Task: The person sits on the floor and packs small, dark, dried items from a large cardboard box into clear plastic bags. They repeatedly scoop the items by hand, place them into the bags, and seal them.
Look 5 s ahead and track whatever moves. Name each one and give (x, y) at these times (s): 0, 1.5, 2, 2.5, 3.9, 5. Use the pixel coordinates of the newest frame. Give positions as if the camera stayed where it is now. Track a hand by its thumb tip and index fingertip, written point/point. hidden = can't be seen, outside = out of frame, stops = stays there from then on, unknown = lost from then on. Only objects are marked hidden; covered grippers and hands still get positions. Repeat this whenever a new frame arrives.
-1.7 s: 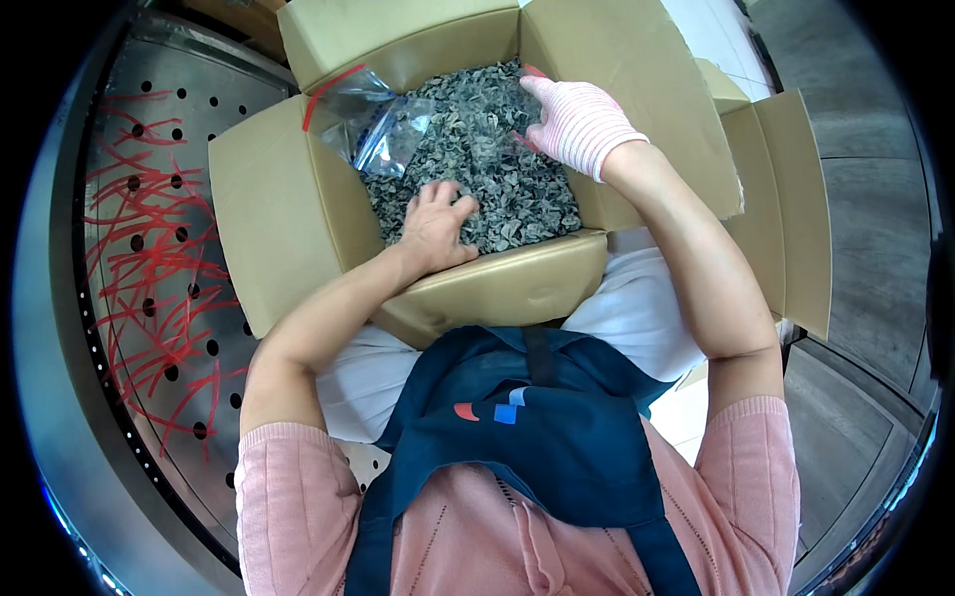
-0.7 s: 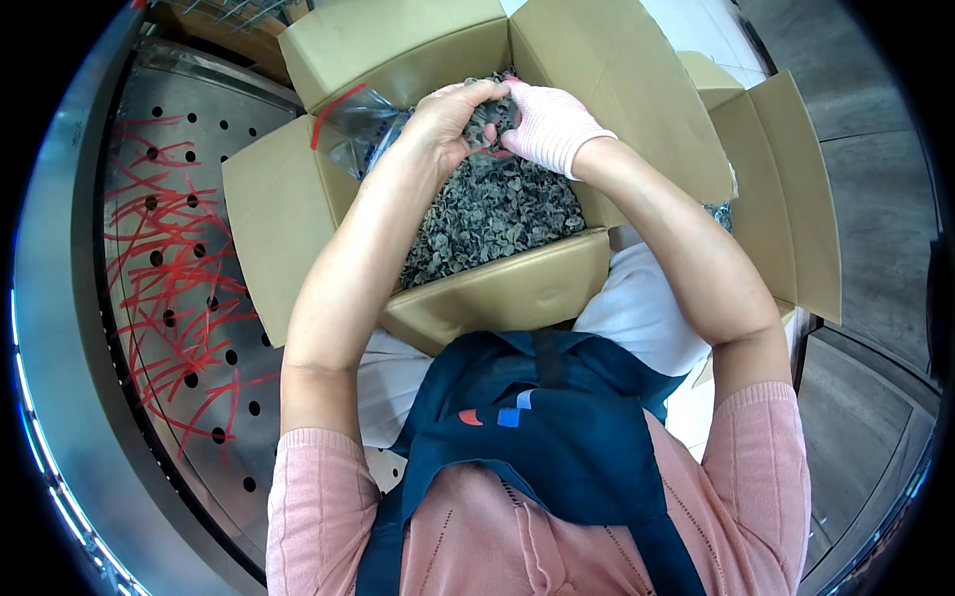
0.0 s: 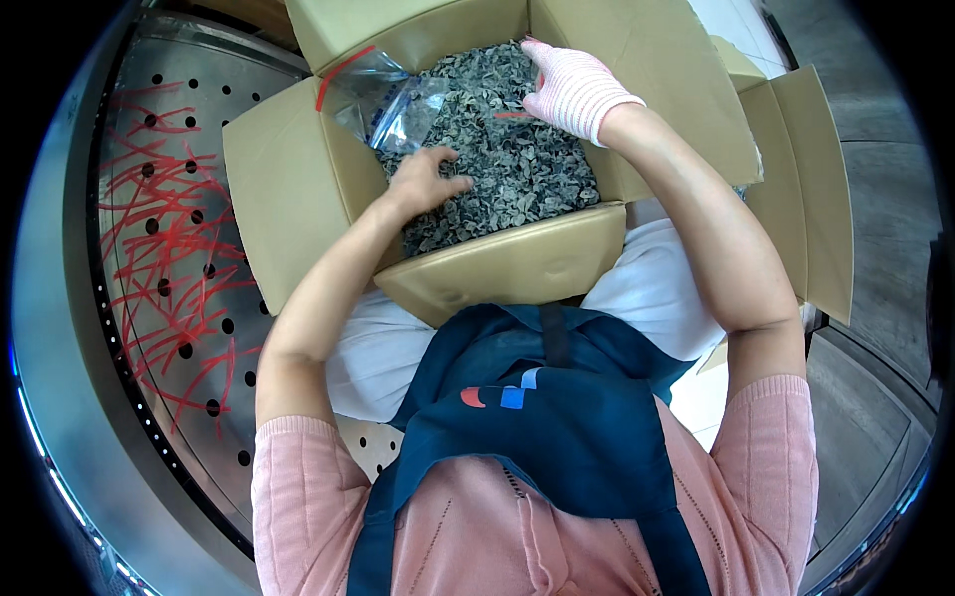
clear plastic bag of dried black fungus: (485, 101) (505, 100) (496, 99) (495, 99) (500, 95) (490, 106)
left hand: (465, 182)/(449, 152) (540, 54)/(525, 56) (545, 185)/(536, 168) (499, 221)/(512, 196) (455, 195)/(457, 178) (461, 24)/(480, 32)
right hand: (533, 96)/(526, 44) (532, 98)/(528, 55) (539, 98)/(536, 52) stops

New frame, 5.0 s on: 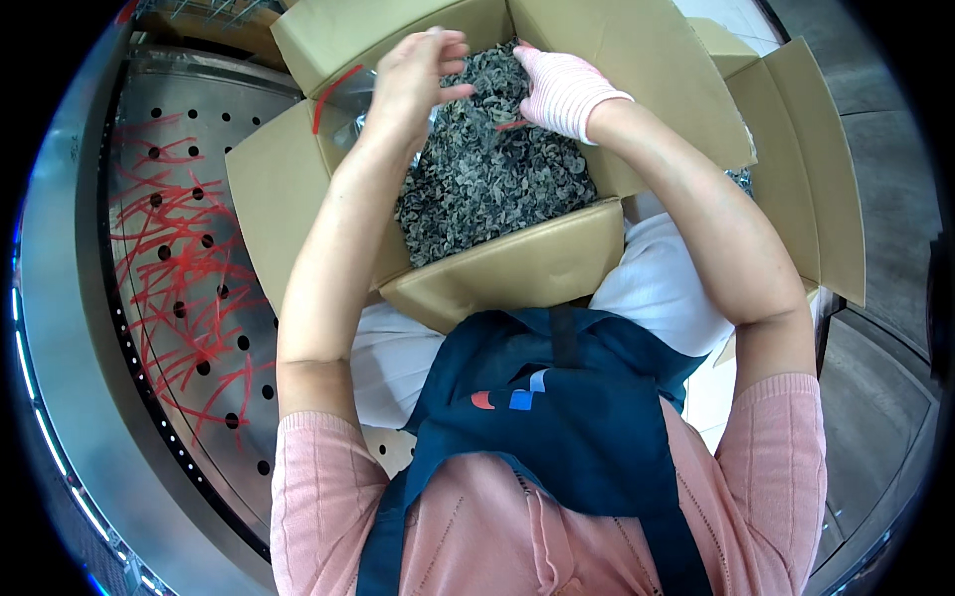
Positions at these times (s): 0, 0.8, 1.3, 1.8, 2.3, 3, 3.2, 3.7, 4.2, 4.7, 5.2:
clear plastic bag of dried black fungus: (477, 113) (484, 110) (481, 111) (498, 109) (457, 107) (358, 146) (361, 164) (373, 146) (417, 155) (445, 201) (449, 204)
thin red peel-off strip: hidden hidden hidden hidden hidden (206, 15) (153, 40) (211, 44) (347, 61) (368, 127) (387, 122)
left hand: (436, 35)/(457, 41) (477, 240)/(449, 219) (464, 210)/(460, 203) (502, 42)/(503, 44) (401, 102)/(416, 90) (413, 232)/(362, 95) (447, 273)/(395, 116) (437, 230)/(393, 130) (463, 229)/(397, 145) (462, 218)/(411, 156) (456, 207)/(416, 160)
right hand: (530, 97)/(522, 54) (531, 100)/(519, 54) (529, 100)/(515, 53) (526, 99)/(520, 55) (488, 82)/(470, 50) outside/(187, 13) unknown

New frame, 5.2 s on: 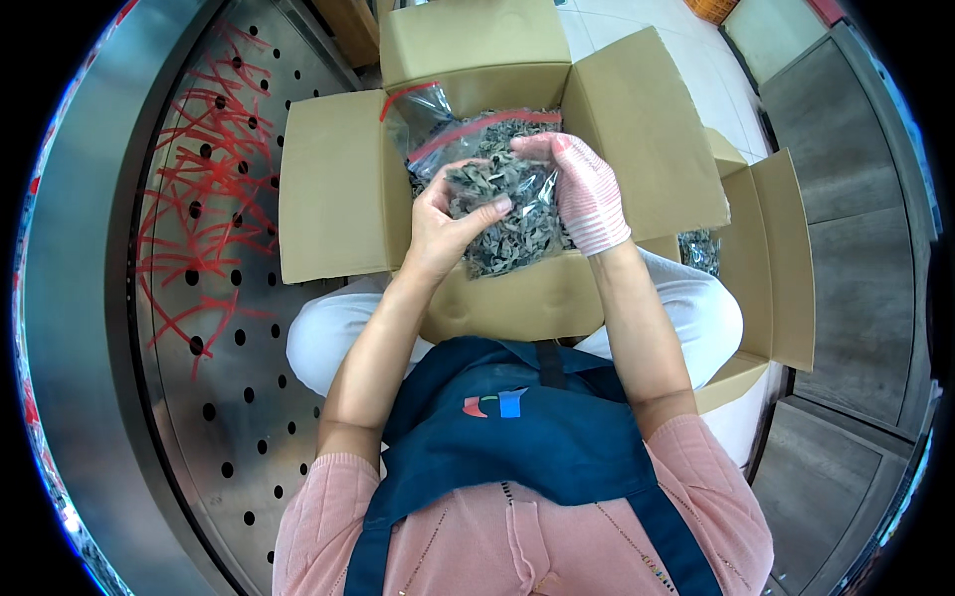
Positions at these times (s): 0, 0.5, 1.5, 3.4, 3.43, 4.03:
clear plastic bag of dried black fungus: (501, 201) (510, 196) (505, 213) (475, 206) (475, 207) (487, 202)
thin red peel-off strip: (480, 122) (492, 119) (497, 130) (457, 126) stops
left hand: (507, 205)/(483, 162) (508, 187)/(491, 146) (507, 256)/(476, 183) (478, 237)/(460, 174) (477, 237)/(461, 175) (446, 163)/(456, 154)
right hand: (552, 141)/(526, 136) (514, 219)/(512, 161) (516, 211)/(517, 168) (497, 250)/(493, 189) (498, 251)/(494, 192) (518, 146)/(501, 144)

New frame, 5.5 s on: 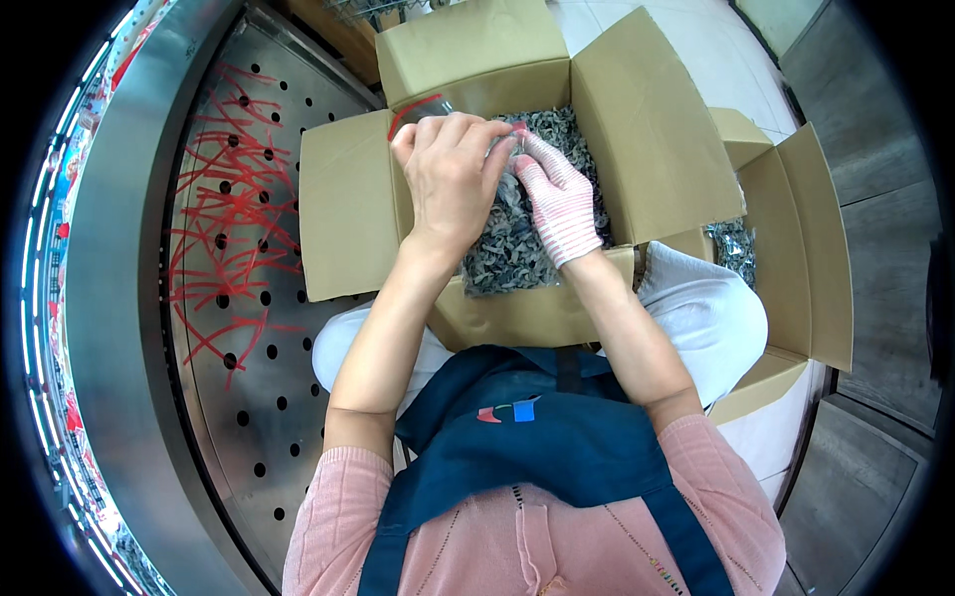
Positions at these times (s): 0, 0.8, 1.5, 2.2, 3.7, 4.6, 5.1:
clear plastic bag of dried black fungus: (507, 235) (499, 235) (497, 218) (505, 223) stops
thin red peel-off strip: (515, 131) (350, 217) (248, 296) hidden hidden hidden hidden
left hand: (507, 141)/(502, 131) (478, 137)/(471, 137) (218, 311)/(221, 303) (231, 360)/(224, 353) (439, 175)/(446, 167) (429, 186)/(436, 187) (425, 186)/(434, 187)
right hand: (520, 159)/(519, 134) (524, 160)/(520, 134) (532, 148)/(523, 138) (541, 148)/(533, 139) (548, 157)/(540, 152) (554, 163)/(545, 163) (528, 167)/(526, 155)

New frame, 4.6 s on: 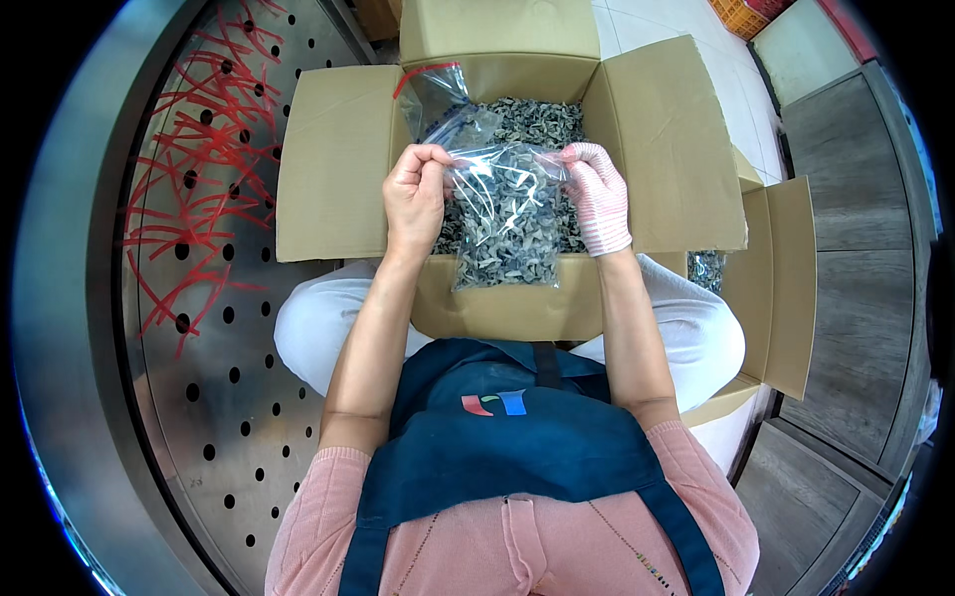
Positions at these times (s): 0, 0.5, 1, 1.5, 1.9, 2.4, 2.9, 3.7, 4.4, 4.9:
clear plastic bag of dried black fungus: (507, 215) (507, 214) (508, 210) (507, 211) (479, 197) (515, 216) (499, 191) (491, 193) (771, 274) (708, 271)
left hand: (439, 155)/(446, 158) (435, 155)/(445, 157) (440, 149)/(447, 144) (473, 163)/(459, 155) (471, 191)/(468, 185) (388, 173)/(470, 164) (493, 212)/(487, 186) (496, 243)/(484, 204) (591, 141)/(589, 131) (517, 169)/(520, 178)
right hand: (571, 160)/(562, 158) (548, 158)/(543, 145) (558, 154)/(538, 148) (559, 157)/(536, 150) (507, 218)/(505, 211) (537, 256)/(516, 213) (515, 223)/(522, 197) (503, 233)/(538, 169) (779, 277)/(775, 277) (676, 284)/(667, 293)

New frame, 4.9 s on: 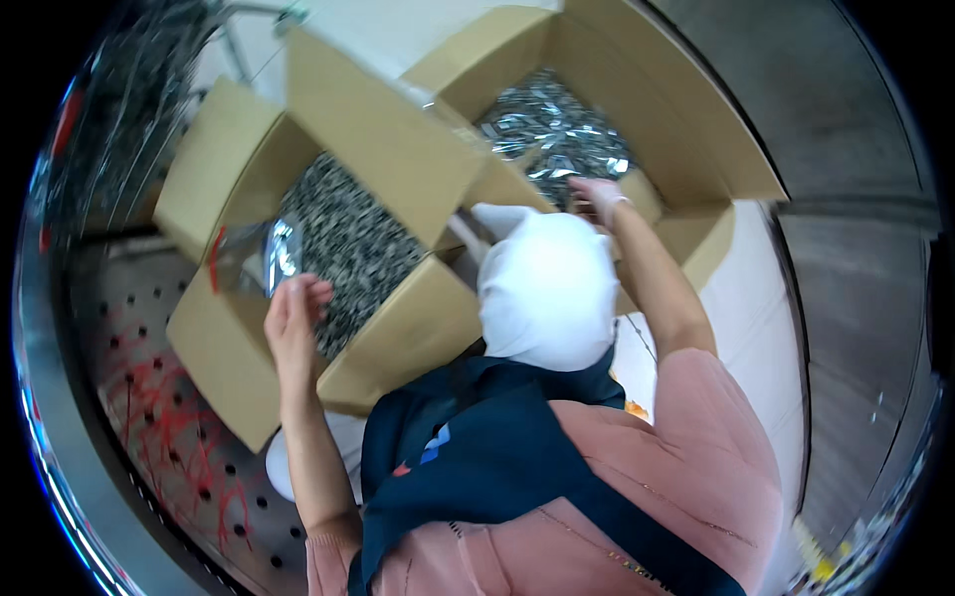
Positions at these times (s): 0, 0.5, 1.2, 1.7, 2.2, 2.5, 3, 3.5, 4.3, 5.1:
empty clear bag with red strip: (261, 253) (256, 252) (268, 242) (260, 271) (306, 313) (238, 312) (241, 335) (315, 280) (342, 266) (339, 208)
empty clear bag with red strip: hidden hidden hidden hidden (311, 319) (272, 276) (362, 240) hidden hidden hidden
left hand: (297, 280)/(313, 275) (261, 260)/(243, 256) (296, 282)/(271, 255) (291, 252)/(287, 260) (276, 286)/(288, 287) (224, 338)/(234, 329) (203, 365)/(210, 354) (355, 321)/(349, 316) (371, 302)/(372, 306) (302, 203)/(292, 199)
right hand: (568, 178)/(571, 189) (589, 24)/(610, 91) (312, 222)/(351, 243) (330, 267)/(356, 255) (304, 303)/(319, 288) (283, 244)/(286, 237) (352, 304)/(382, 262) (309, 257)/(337, 262) (349, 227)/(346, 217) (326, 166)/(337, 153)

